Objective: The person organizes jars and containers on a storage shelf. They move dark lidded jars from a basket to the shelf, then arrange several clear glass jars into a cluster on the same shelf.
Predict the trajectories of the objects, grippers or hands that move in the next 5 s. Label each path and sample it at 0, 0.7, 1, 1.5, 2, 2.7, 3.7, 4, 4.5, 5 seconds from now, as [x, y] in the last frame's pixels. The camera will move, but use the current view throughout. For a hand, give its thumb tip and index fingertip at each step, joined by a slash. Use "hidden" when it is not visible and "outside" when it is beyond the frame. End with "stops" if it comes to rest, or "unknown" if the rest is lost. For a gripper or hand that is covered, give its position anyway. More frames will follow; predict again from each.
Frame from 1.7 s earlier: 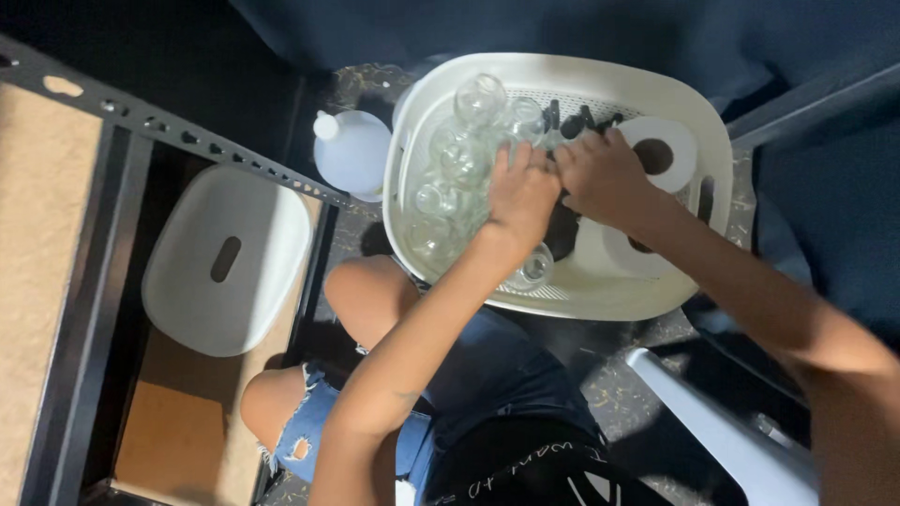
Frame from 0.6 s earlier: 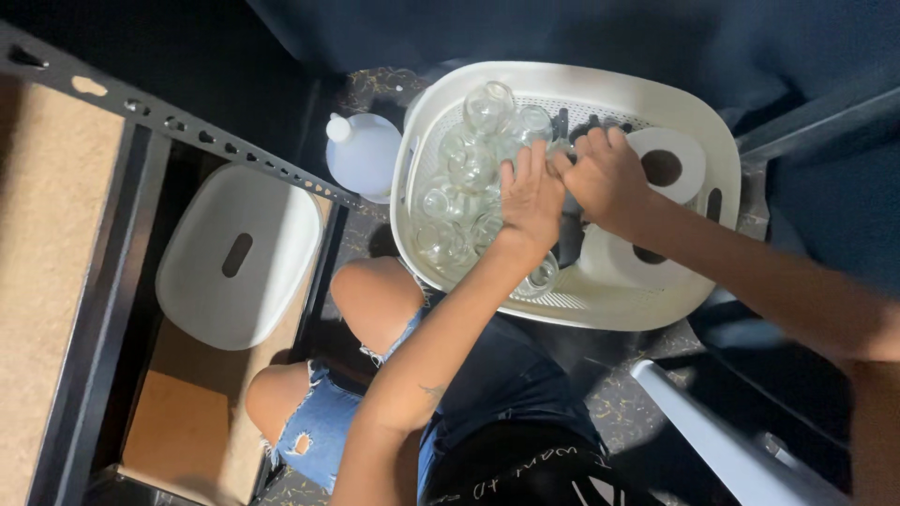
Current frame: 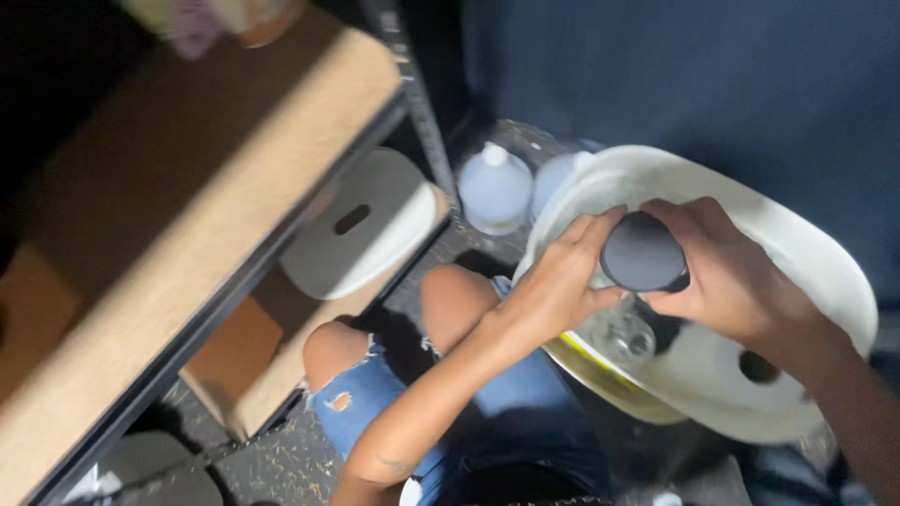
dark lidded jar: [643, 253] [71, 377] outside outside outside outside hidden hidden hidden hidden
left hand: [621, 295]/[623, 208] [107, 423]/[6, 371] outside outside outside outside [481, 338]/[477, 265] [652, 350]/[677, 294] [669, 336]/[677, 324] [666, 325]/[684, 314]
right hand: [651, 300]/[647, 208] [155, 391]/[87, 312] outside outside outside outside [500, 325]/[503, 252] [700, 307]/[709, 260] [665, 379]/[690, 348] [665, 372]/[687, 345]

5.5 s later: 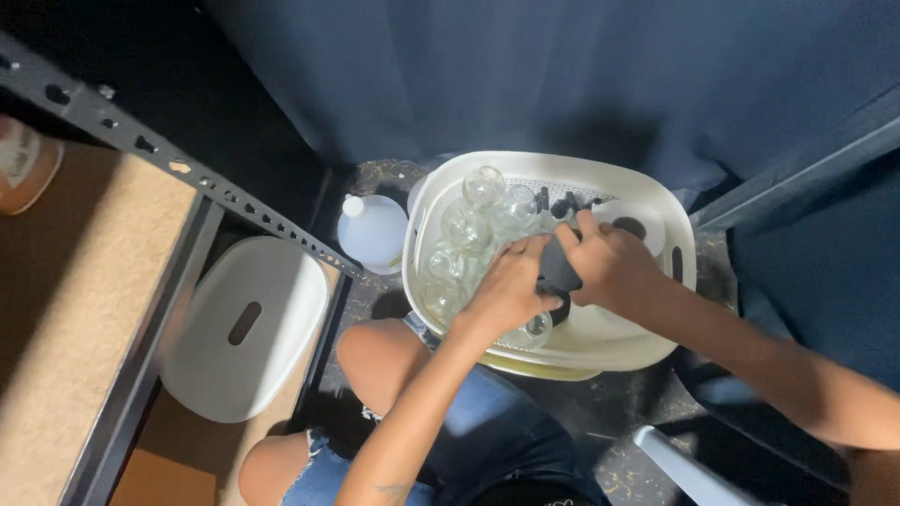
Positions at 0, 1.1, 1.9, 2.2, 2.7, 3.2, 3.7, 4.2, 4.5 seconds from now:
dark lidded jar: [558, 266] outside outside outside stops
left hand: [558, 304]/[548, 236] outside outside outside outside [163, 474]/[118, 422] [504, 313]/[506, 270] [549, 301]/[545, 286] [535, 302]/[541, 288]
right hand: [583, 290]/[572, 242] outside outside outside outside [208, 463]/[152, 387] [509, 276]/[515, 230] [553, 317]/[566, 298] [543, 321]/[553, 306]

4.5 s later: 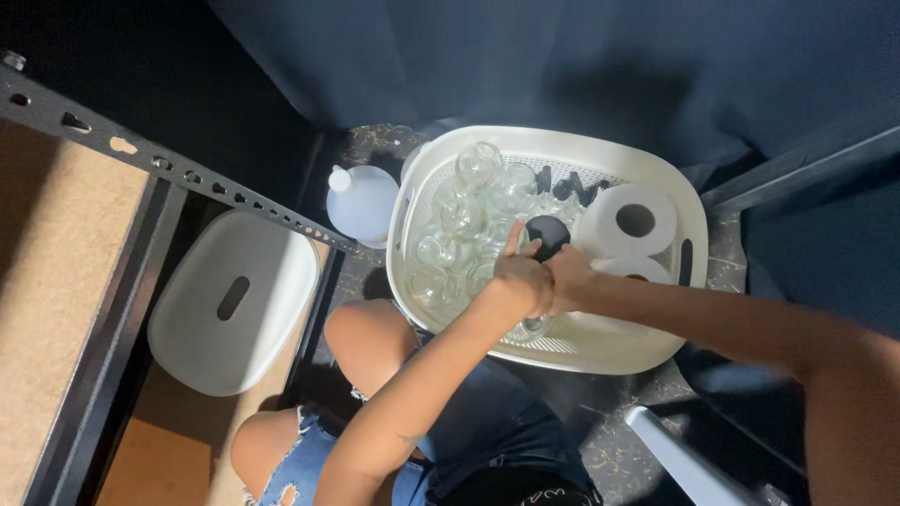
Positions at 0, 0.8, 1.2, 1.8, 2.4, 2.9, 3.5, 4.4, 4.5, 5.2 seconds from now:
dark lidded jar: hidden hidden [550, 267] [557, 241] [475, 276] [112, 440] outside outside outside outside
left hand: [534, 292]/[541, 274] [551, 288]/[540, 271] [558, 289]/[545, 268] [559, 284]/[554, 272] [468, 337]/[438, 237] outside outside outside outside outside
right hand: [542, 304]/[553, 289] [537, 294]/[539, 270] [565, 258]/[551, 237] [574, 269]/[550, 207] [484, 316]/[445, 240] [149, 494]/[33, 436] outside outside outside outside

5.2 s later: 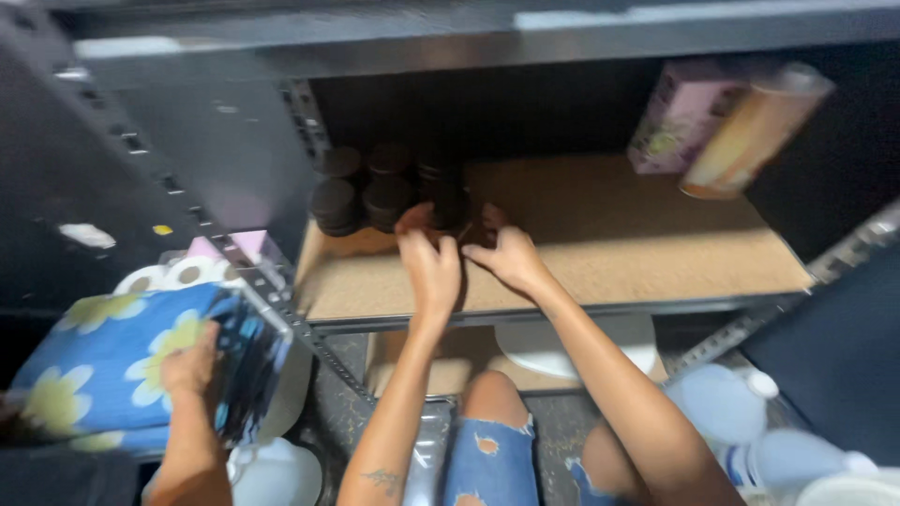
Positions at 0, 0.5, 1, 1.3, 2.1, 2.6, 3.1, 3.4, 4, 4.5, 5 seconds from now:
dark lidded jar: outside outside outside outside outside outside [836, 427] [594, 291] [447, 205] stops
left hand: [444, 236]/[429, 205] [772, 429]/[789, 394] outside outside outside outside [806, 454]/[818, 380] [582, 325]/[562, 266] [435, 227]/[417, 211] [432, 228]/[416, 217] [434, 236]/[408, 213]
right hand: [461, 249]/[483, 209] [783, 448]/[813, 401] outside outside outside outside [806, 465]/[859, 382] [583, 334]/[606, 255] [429, 226]/[462, 181] [426, 222]/[458, 179] [429, 229]/[466, 186]

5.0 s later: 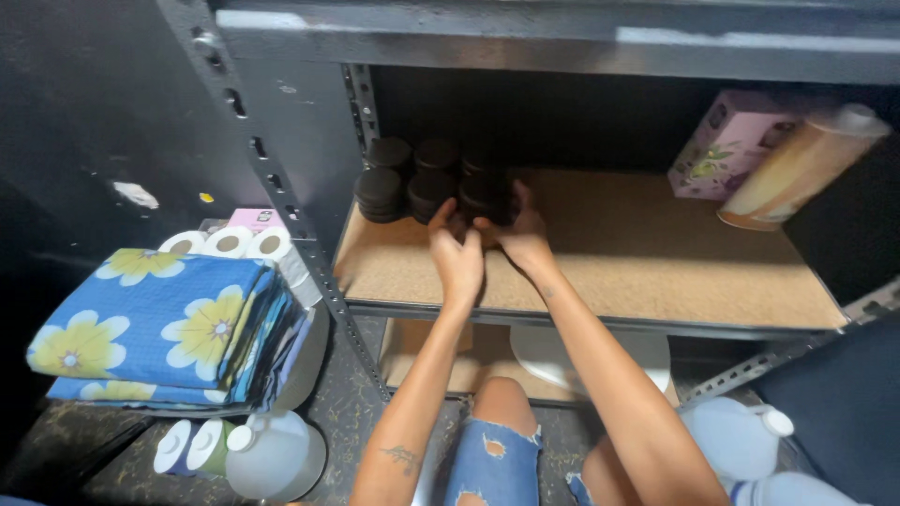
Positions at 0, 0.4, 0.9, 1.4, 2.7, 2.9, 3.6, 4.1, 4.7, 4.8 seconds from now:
round clear glass jar: outside outside outside outside outside outside [726, 341] [541, 253] [539, 261] [538, 262]
left hand: [475, 225]/[452, 200] [564, 280]/[568, 250] outside outside outside outside [769, 378]/[759, 308] [547, 267]/[529, 242] stops
right hand: [468, 219]/[507, 183] [571, 298]/[614, 246] outside outside outside outside [731, 374]/[776, 323] [532, 279]/[554, 236] stops

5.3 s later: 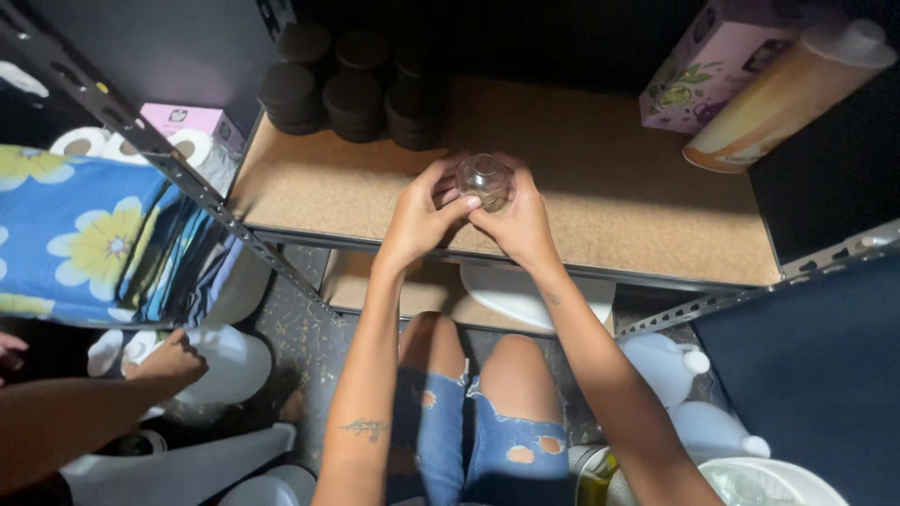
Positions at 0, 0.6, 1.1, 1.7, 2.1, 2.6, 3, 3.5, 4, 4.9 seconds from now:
round clear glass jar: [482, 183] [474, 205] [474, 218] [475, 200] [474, 199] [484, 174] [491, 83] [485, 61] [484, 58] [516, 59]
left hand: [487, 200]/[469, 156] [480, 232]/[467, 168] [476, 251]/[480, 183] [483, 233]/[476, 170] [481, 232]/[476, 171] [488, 194]/[466, 151] [490, 104]/[461, 82] [499, 87]/[466, 70] [496, 97]/[468, 75] [659, 217]/[646, 185]
right hand: [458, 207]/[488, 152] [458, 239]/[469, 176] [477, 253]/[477, 185] [479, 238]/[490, 172] [478, 235]/[489, 171] [471, 204]/[491, 152] [493, 97]/[504, 69] [491, 78]/[501, 49] [508, 58]/[500, 48] [620, 245]/[678, 191]

